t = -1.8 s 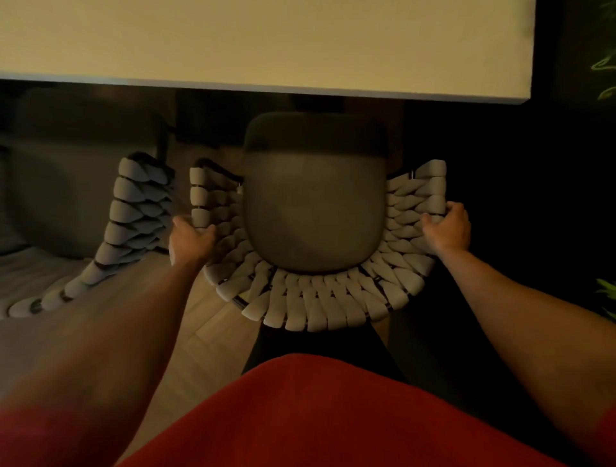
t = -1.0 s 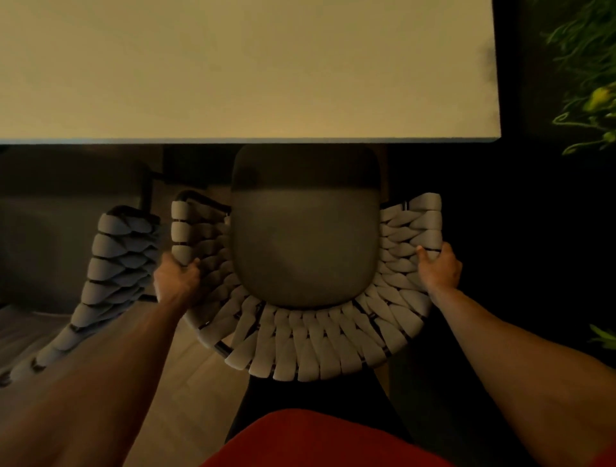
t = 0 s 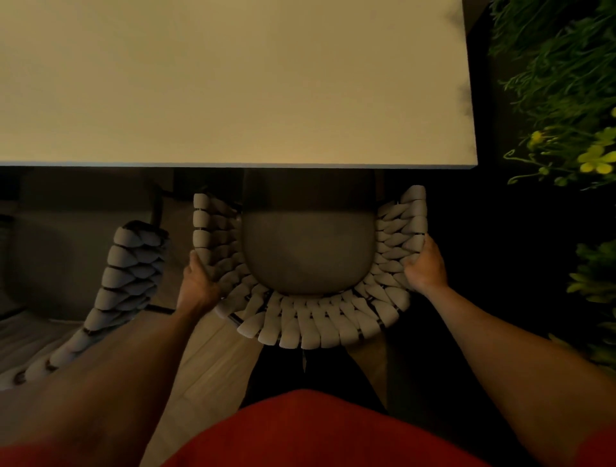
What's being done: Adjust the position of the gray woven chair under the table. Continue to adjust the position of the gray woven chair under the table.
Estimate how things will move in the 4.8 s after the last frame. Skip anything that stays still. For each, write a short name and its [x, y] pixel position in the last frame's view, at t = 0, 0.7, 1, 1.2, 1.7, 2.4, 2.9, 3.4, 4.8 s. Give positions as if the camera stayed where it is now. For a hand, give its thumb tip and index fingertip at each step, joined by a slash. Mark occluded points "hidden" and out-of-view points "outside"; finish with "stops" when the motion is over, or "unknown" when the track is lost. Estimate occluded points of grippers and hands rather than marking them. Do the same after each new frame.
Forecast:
gray woven chair: [308, 252] [308, 255] [305, 252] [306, 253] [308, 264] [309, 268] [313, 265] [313, 268] [276, 272]
left hand: [223, 282]/[196, 250] [265, 350]/[263, 325] [264, 343]/[267, 320] [260, 341]/[270, 316] [254, 350]/[267, 334] [257, 352]/[273, 334] [264, 354]/[279, 333] [264, 370]/[274, 337] outside
right hand: [406, 259]/[425, 237] [375, 343]/[376, 308] [354, 339]/[361, 317] [356, 339]/[361, 317] [357, 355]/[361, 339] [356, 362]/[360, 344] [367, 354]/[370, 338] [365, 361]/[367, 341] [70, 419]/[83, 404]

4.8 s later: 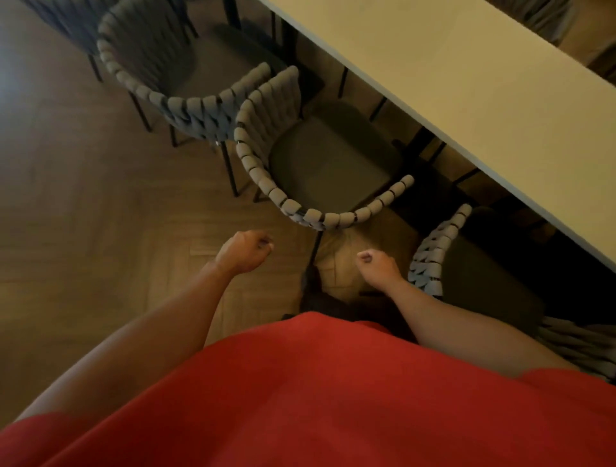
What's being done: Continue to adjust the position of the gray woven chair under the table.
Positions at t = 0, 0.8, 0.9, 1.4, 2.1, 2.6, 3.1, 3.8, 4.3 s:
gray woven chair: [325, 168] [326, 169] [328, 169] [321, 173] [321, 177] [342, 178] [349, 183] [356, 176] [357, 175]
left hand: [271, 245]/[272, 241] [261, 137]/[253, 133] [261, 130]/[252, 129] [255, 100]/[242, 93] [268, 100]/[262, 97] [291, 104]/[282, 99] [302, 124]/[292, 115] [299, 179]/[308, 172] [305, 181]/[316, 180]
right hand: [357, 260]/[356, 258] [358, 199]/[366, 211] [359, 200]/[368, 214] [352, 195]/[369, 213] [366, 202]/[379, 213] [403, 197]/[416, 202] [420, 202]/[436, 209] [357, 222]/[372, 214] [346, 219]/[360, 217]

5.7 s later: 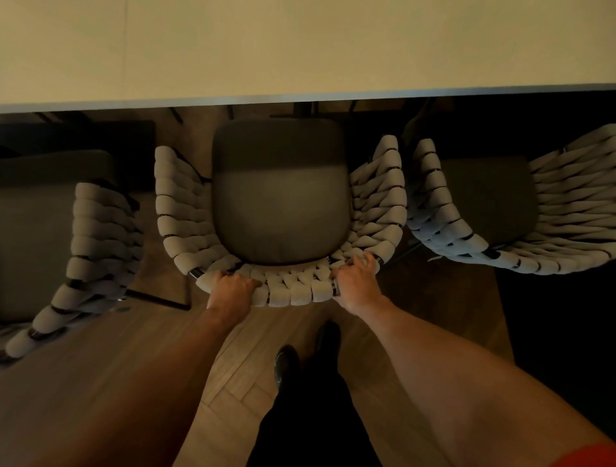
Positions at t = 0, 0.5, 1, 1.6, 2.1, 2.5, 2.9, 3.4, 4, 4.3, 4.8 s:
gray woven chair: [496, 204] [496, 204] [496, 204] [484, 197] [480, 198] [477, 198] [474, 197] [472, 195] [463, 188] stops
left hand: [250, 290]/[260, 276] [247, 298]/[259, 281] [310, 302]/[312, 278] [387, 272]/[362, 264] [376, 271]/[358, 256] [372, 268]/[356, 258] [372, 267]/[355, 258] [369, 271]/[354, 263] [388, 323]/[355, 296] [302, 384]/[289, 370] outside
right hand: [330, 294]/[336, 281] [328, 298]/[337, 287] [390, 285]/[395, 254] [471, 252]/[483, 251] [464, 254]/[481, 255] [463, 252]/[479, 251] [465, 250]/[481, 249] [470, 252]/[482, 253] [481, 303]/[474, 278] [395, 327]/[391, 304] [170, 402]/[182, 375]

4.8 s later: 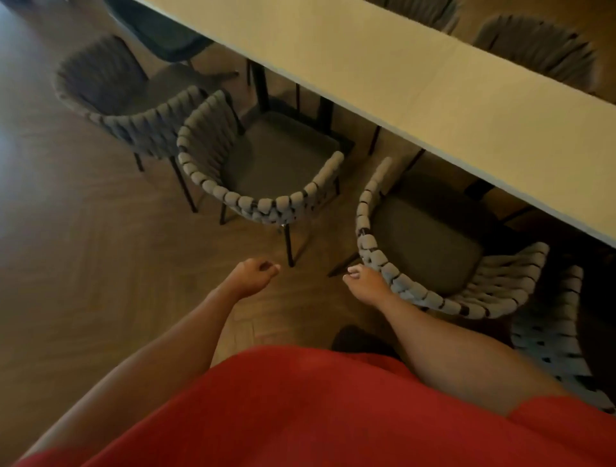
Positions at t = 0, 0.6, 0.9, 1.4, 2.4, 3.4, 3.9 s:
gray woven chair: [268, 168] [268, 168] [268, 168] [273, 181] [275, 179] [294, 160] [294, 157]
left hand: [278, 267]/[274, 272] [209, 211]/[207, 220] [217, 164]/[217, 169] [199, 115]/[198, 117] [215, 100]/[209, 101] [250, 84]/[241, 84] [249, 90]/[237, 87]
right hand: [345, 276]/[348, 272] [297, 225]/[301, 229] [301, 196]/[306, 203] [294, 180]/[303, 190] [325, 162]/[327, 177] [347, 143]/[351, 160] [344, 147]/[358, 156]

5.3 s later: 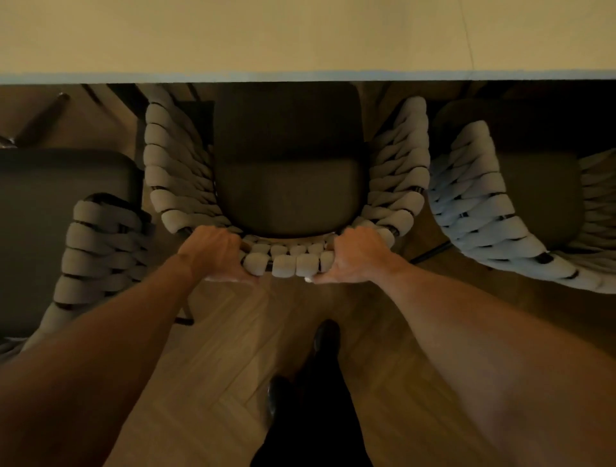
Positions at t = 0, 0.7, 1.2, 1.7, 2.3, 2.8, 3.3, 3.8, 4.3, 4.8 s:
gray woven chair: [289, 183] [294, 200] [297, 210] [303, 212] [300, 198] [297, 204] stops
gray woven chair: [48, 255] [48, 255] [48, 255] [48, 255] [48, 255] [48, 255] [48, 255] [48, 255] [48, 255] [64, 250]
left hand: [266, 282]/[250, 255] [274, 316]/[251, 296] [276, 321]/[256, 294] [185, 234]/[170, 231] [191, 225]/[176, 250] [197, 239]/[175, 260] [171, 321]/[182, 319] outside outside outside
right hand: [307, 280]/[343, 262] [322, 316]/[347, 292] [322, 322]/[349, 293] [429, 227]/[445, 215] [418, 203]/[426, 216] [413, 213]/[433, 222] [384, 274]/[380, 276] [159, 406]/[158, 412] outside outside/[36, 320]

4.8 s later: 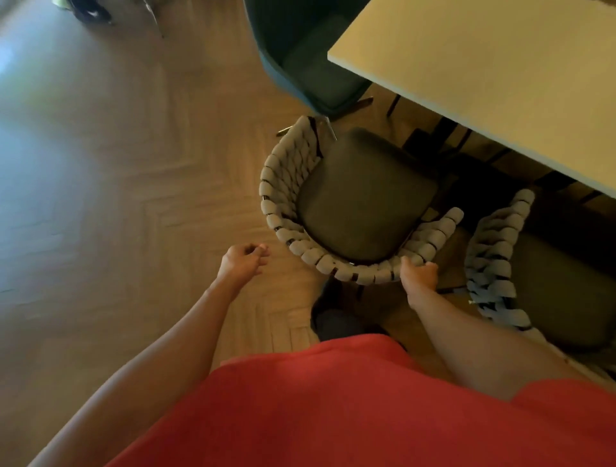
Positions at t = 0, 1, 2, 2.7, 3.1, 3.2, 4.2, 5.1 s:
gray woven chair: [358, 207] [351, 224] [381, 189] [383, 181] [382, 184] [383, 183] [375, 192] [376, 184]
left hand: [263, 244]/[267, 248] [294, 157]/[279, 155] [335, 112]/[321, 113] [345, 198]/[341, 190] [334, 197]/[346, 193] [334, 198]/[348, 193] [315, 212]/[322, 211] [375, 241]/[377, 231]
right hand: [404, 258]/[424, 264] [428, 228]/[434, 247] [473, 176]/[478, 193] [372, 214]/[396, 215] [381, 217]/[390, 221] [382, 219]/[393, 226] [366, 245]/[381, 246] [431, 260]/[439, 241]

